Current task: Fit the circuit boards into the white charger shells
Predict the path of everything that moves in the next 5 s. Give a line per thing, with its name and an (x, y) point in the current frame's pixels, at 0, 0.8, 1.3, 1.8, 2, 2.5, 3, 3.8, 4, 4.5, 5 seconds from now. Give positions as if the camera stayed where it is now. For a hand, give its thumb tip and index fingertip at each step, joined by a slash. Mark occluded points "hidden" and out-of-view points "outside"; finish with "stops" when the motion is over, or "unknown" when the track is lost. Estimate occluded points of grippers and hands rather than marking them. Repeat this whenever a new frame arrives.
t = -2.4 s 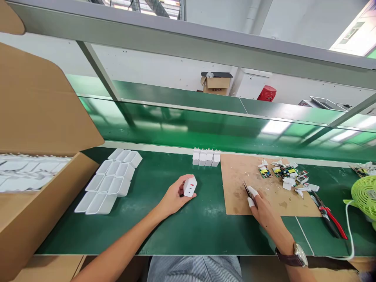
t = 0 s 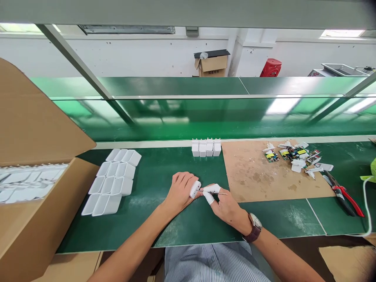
white charger shell: (195, 189) (196, 189) (195, 190) (181, 190) (179, 191) (179, 187) (179, 188) (185, 193) (198, 184) (213, 175) (211, 176)
metal tweezers: (213, 193) (214, 187) (212, 195) (252, 178) (248, 172) (236, 159) stops
left hand: (200, 189)/(199, 180) (201, 189)/(199, 181) (200, 189)/(198, 181) (198, 194)/(183, 178) (197, 199)/(182, 179) (195, 195)/(181, 176) (195, 195)/(182, 176) (199, 194)/(186, 182) (202, 190)/(197, 174) (214, 183)/(214, 165) (213, 185)/(211, 166)
right hand: (206, 193)/(200, 193) (205, 192)/(201, 194) (204, 197)/(202, 198) (241, 178)/(240, 170) (244, 172)/(244, 164) (246, 175)/(245, 169) (244, 176)/(242, 169) (184, 200)/(179, 179) (198, 186)/(192, 172) (222, 172)/(214, 163) (218, 173)/(211, 164)

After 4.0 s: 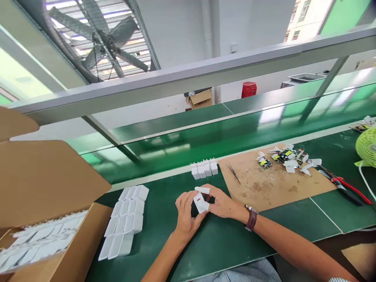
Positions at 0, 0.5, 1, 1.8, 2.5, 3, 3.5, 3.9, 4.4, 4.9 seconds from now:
white charger shell: (200, 203) (212, 191) (210, 193) (203, 195) (208, 203) (212, 213) (210, 217) (209, 220) (204, 220) (204, 219)
circuit board with white plug cap: hidden hidden hidden (209, 187) (216, 199) (226, 213) hidden hidden hidden hidden
red and black pliers: (343, 186) (343, 186) (343, 186) (343, 186) (337, 180) (305, 192) (249, 215) (246, 218) (242, 216) (239, 218)
left hand: (205, 208)/(197, 194) (216, 200)/(210, 182) (215, 202)/(208, 183) (206, 197)/(206, 189) (212, 206)/(214, 195) (219, 219)/(221, 198) (214, 227)/(209, 198) (211, 225)/(209, 196) (207, 225)/(203, 194) (206, 224)/(201, 193)
right hand: (200, 204)/(193, 193) (219, 187)/(211, 180) (217, 189)/(209, 182) (215, 197)/(212, 183) (346, 188)/(349, 189) (305, 197)/(292, 196) (257, 217)/(239, 212) (261, 219)/(235, 213) (256, 218)/(231, 210) (254, 218)/(228, 211)

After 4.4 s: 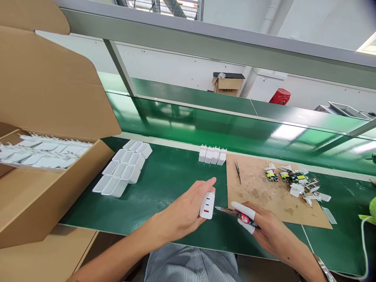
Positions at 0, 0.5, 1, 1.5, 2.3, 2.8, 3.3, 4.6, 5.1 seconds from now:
white charger shell: (207, 204) (207, 204) (200, 204) (191, 209) (198, 216) (225, 249) (169, 197) (186, 193) (186, 193)
circuit board with white plug cap: hidden hidden (215, 210) (205, 218) (213, 224) (240, 212) (259, 204) (224, 227) (225, 230)
red and black pliers: (242, 216) (241, 217) (242, 212) (226, 223) (228, 228) (260, 234) (292, 239) (254, 213) (253, 216)
left hand: (207, 210)/(217, 181) (205, 208)/(215, 179) (200, 218)/(201, 178) (195, 225)/(197, 183) (200, 229)/(211, 197) (206, 249)/(232, 228) (180, 202)/(183, 190) (223, 246)/(222, 209) (226, 251)/(224, 212)
right hand: (253, 223)/(231, 206) (251, 223)/(230, 206) (252, 221)/(232, 204) (244, 232)/(227, 224) (246, 240)/(235, 237) (254, 280)/outside (307, 263)/(294, 261) (277, 215)/(249, 200) (280, 218)/(250, 200)

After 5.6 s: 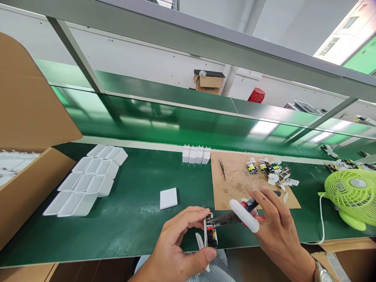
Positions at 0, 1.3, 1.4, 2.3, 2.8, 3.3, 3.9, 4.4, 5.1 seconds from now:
circuit board with white plug cap: (210, 233) (214, 241) (215, 241) (215, 241) (215, 241) (215, 243) (214, 243) (212, 244) (208, 237)
left hand: (213, 252)/(209, 215) (216, 259)/(212, 220) (218, 260)/(214, 221) (218, 259)/(213, 220) (220, 263)/(213, 223) (217, 259)/(213, 223) (217, 260)/(212, 223) (215, 261)/(214, 226) (210, 253)/(204, 220)
right hand: (259, 210)/(234, 199) (256, 209)/(233, 201) (255, 211)/(234, 202) (257, 210)/(237, 202) (258, 209)/(237, 200) (260, 211)/(237, 202) (258, 211)/(237, 200) (252, 207)/(228, 197) (252, 200)/(230, 190)

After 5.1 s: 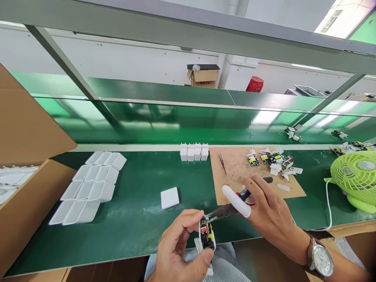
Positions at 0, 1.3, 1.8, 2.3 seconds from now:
circuit board with white plug cap: (206, 234) hidden hidden (206, 195)
red and black pliers: (235, 204) (240, 208) (318, 181) (319, 177)
right hand: (251, 193)/(227, 186) (252, 201)/(236, 190) (315, 183)/(317, 184) (307, 175)/(306, 168)

